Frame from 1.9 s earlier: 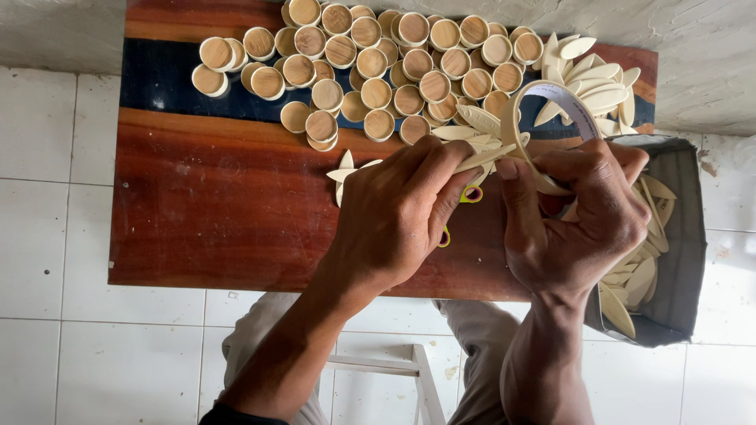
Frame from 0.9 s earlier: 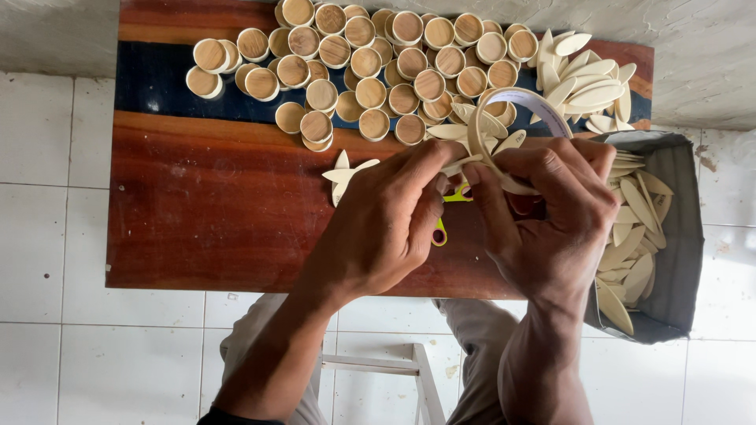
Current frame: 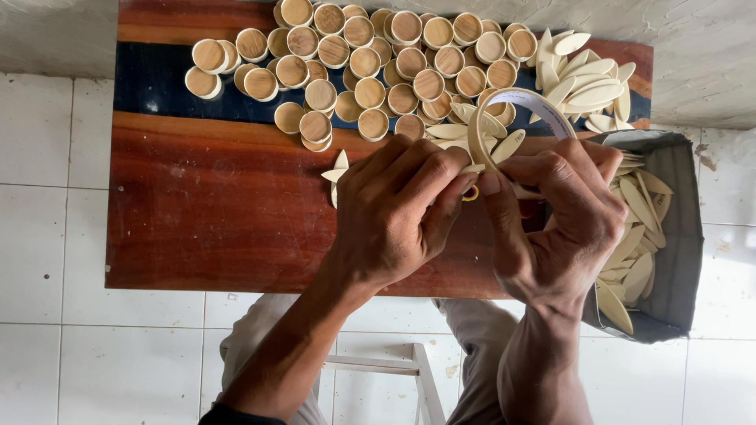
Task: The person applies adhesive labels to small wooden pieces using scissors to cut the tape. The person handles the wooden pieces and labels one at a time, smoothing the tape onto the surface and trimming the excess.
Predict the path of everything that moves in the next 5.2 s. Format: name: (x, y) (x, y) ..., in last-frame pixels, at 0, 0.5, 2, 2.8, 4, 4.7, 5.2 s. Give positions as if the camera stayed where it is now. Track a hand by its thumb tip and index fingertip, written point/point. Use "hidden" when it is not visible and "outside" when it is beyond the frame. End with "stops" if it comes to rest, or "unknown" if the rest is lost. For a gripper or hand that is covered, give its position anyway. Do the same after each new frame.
roll of masking tape: (522, 139) (512, 139) (490, 147) (490, 147) (529, 140) (564, 130) (564, 126)
leaf-shaped wooden piece: (468, 170) (460, 166) hidden (423, 182) (455, 192) (484, 161) (493, 151)
left hand: (471, 169)/(456, 178) (459, 168)/(448, 178) (463, 182)/(472, 214) (462, 170)/(456, 179) (455, 187)/(468, 187) (445, 158)/(444, 196) (444, 164)/(450, 174)
right hand: (487, 169)/(492, 181) (478, 163)/(489, 185) (488, 173)/(489, 192) (470, 172)/(484, 183) (530, 176)/(524, 173) (569, 164)/(567, 149) (576, 166)/(576, 152)

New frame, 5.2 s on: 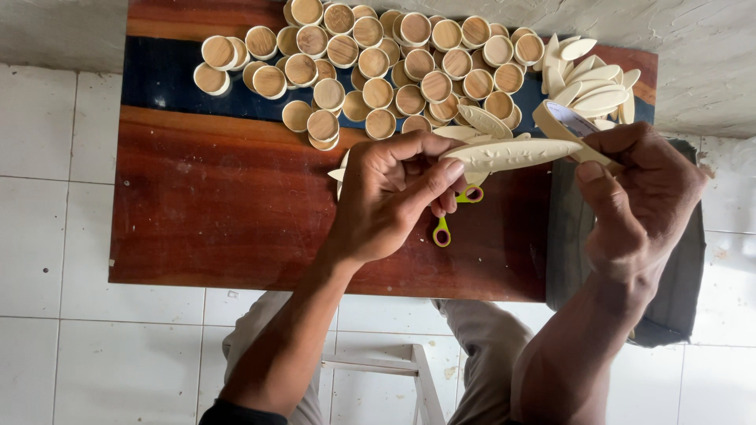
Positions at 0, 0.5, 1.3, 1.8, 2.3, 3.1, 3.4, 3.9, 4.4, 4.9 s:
roll of masking tape: (576, 132) (570, 135) (564, 139) (567, 139) (545, 147) (514, 127) (507, 104) (507, 92) (484, 88) (491, 117)
leaf-shaped wooden piece: (508, 155) (499, 160) (492, 173) (498, 178) (484, 195) (459, 191) (454, 200) (449, 173) (434, 165) (428, 164)
left hand: (460, 167)/(464, 176) (477, 169)/(468, 174) (491, 188)/(444, 218) (490, 184)/(444, 225) (504, 210)/(496, 218) (475, 165)/(483, 200) (474, 185)/(482, 183) (472, 174)/(485, 152) (450, 167)/(471, 146) (453, 167)/(469, 133)
right hand: (587, 172)/(587, 157) (578, 176)/(578, 160) (568, 176)/(568, 156) (574, 180)/(574, 163) (548, 192)/(542, 167) (507, 171)/(503, 169) (501, 157)/(491, 147) (513, 169)/(512, 145) (444, 236)/(457, 194) (454, 225)/(454, 197)

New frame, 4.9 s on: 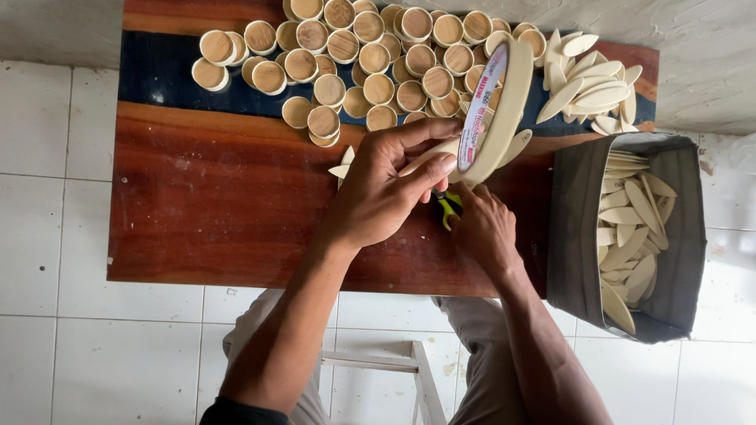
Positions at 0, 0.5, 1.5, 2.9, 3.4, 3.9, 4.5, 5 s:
roll of masking tape: (494, 110) (488, 142) (451, 106) (535, 139) (521, 143) (515, 141) (508, 142) (505, 139)
scissors with yellow-green handles: (444, 198) (465, 181) (458, 198) hidden hidden hidden hidden hidden
leaf-shaped wooden piece: (430, 158) (425, 141) (430, 138) (451, 207) (441, 212) (432, 207) (434, 208) (427, 205)
left hand: (455, 161)/(472, 127) (437, 144)/(460, 104) (435, 147)/(441, 134) (471, 170)/(469, 185) (465, 167)/(463, 183) (449, 170)/(453, 181) (459, 171)/(447, 187) (448, 172)/(436, 185)
right hand: (454, 221)/(454, 192) (463, 195)/(476, 155) (430, 248)/(436, 210) (448, 236)/(469, 206) (448, 236)/(468, 208) (448, 237)/(459, 213) (453, 244)/(457, 211) (442, 243)/(451, 213)

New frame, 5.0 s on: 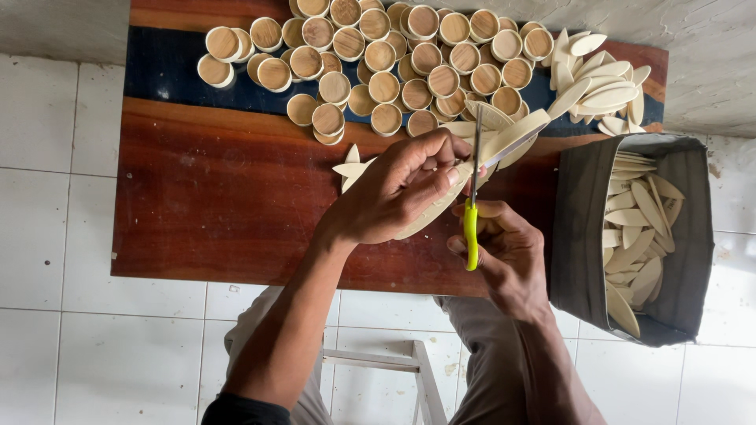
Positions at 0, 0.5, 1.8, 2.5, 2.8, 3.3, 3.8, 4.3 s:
roll of masking tape: (514, 139) (509, 114) hidden (452, 156) stops
scissors with yellow-green handles: (472, 196) (485, 205) (462, 146) (488, 156) (482, 166) stops
leaf-shaped wooden piece: (433, 205) (444, 165) (425, 154) (432, 168) (434, 174) (438, 170) stops
left hand: (455, 172)/(443, 185) (457, 139)/(473, 147) (432, 125)/(443, 123) (430, 147)/(437, 116) (431, 152)/(431, 118) (431, 154)/(431, 123) (433, 151)/(435, 133) (432, 150)/(435, 140)
right hand: (447, 244)/(457, 213) (486, 260)/(459, 221) (461, 172)/(471, 145) (457, 206)/(500, 152) (452, 219)/(494, 156) (452, 217)/(495, 157) (452, 211)/(494, 153) (459, 208)/(495, 154)

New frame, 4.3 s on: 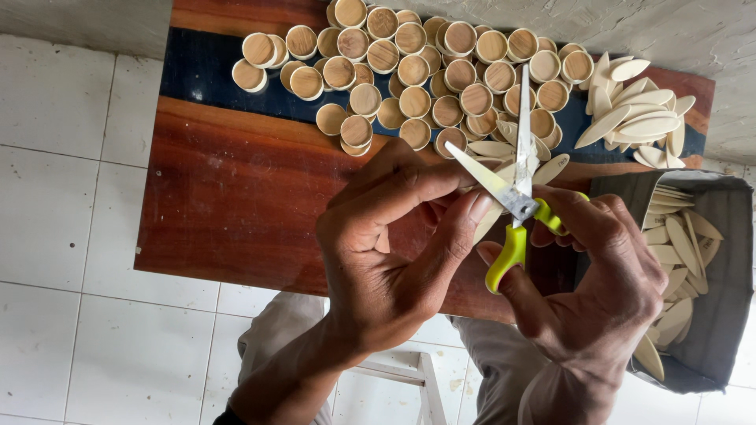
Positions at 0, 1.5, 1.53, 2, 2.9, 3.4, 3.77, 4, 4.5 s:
scissors with yellow-green handles: (522, 207) (503, 192) (504, 192) (532, 192) (509, 198) (504, 189) (562, 185) (659, 176) (604, 182)
leaf-shaped wooden piece: (489, 213) (456, 202) (457, 202) (458, 208) (461, 217) (457, 214) (467, 209) (482, 212) (504, 208)
left hand: (486, 197)/(490, 186) (451, 187)/(465, 167) (450, 187)/(464, 165) (459, 188)/(472, 177) (466, 186)/(473, 175) (460, 183)/(468, 169) (470, 185)/(477, 172) (489, 187)/(494, 168) (501, 199)/(514, 162)
right hand: (496, 244)/(540, 193) (486, 235)/(521, 202) (486, 234)/(521, 201) (492, 244)/(548, 190) (494, 242)/(527, 199) (500, 236)/(524, 200) (507, 229)/(562, 188) (559, 213)/(610, 184) (525, 226)/(576, 190)

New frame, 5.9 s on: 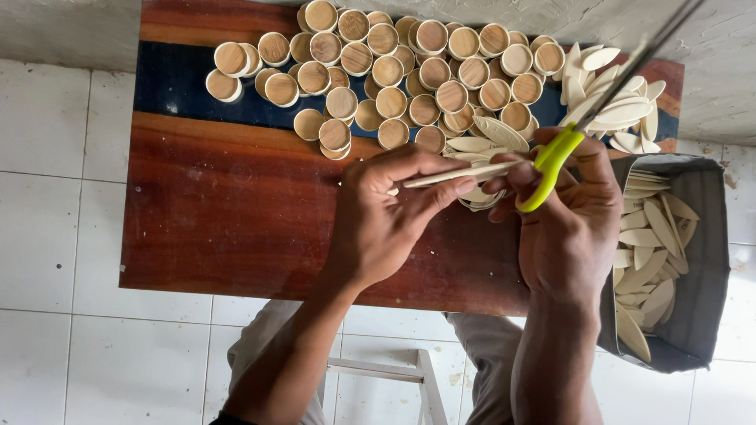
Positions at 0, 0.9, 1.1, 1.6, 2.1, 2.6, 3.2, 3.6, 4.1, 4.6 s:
scissors with yellow-green handles: (581, 124) (642, 147) (664, 153) (673, 146) (672, 144) (618, 154) (602, 167) (581, 147) (588, 148) (594, 154)
leaf-shaped wooden piece: (463, 175) (510, 173) (513, 170) (510, 173) (507, 180) (496, 189) (492, 208) (474, 203) (482, 206) (486, 213)
left hand: (468, 184)/(471, 174) (458, 187)/(466, 169) (463, 192)/(472, 173) (457, 188)/(467, 173) (469, 195)/(480, 178) (479, 197)/(483, 186) (491, 205)/(493, 199) (478, 191)/(474, 190) (481, 201)/(482, 188) (493, 202)/(487, 201)
right hand: (517, 177)/(538, 142) (543, 177)/(593, 144) (555, 185)/(609, 145) (572, 177)/(616, 151) (565, 172)/(618, 153) (526, 195)/(594, 176) (507, 201)/(571, 188) (508, 191)/(542, 165) (511, 194)/(544, 168) (508, 193)/(551, 173)

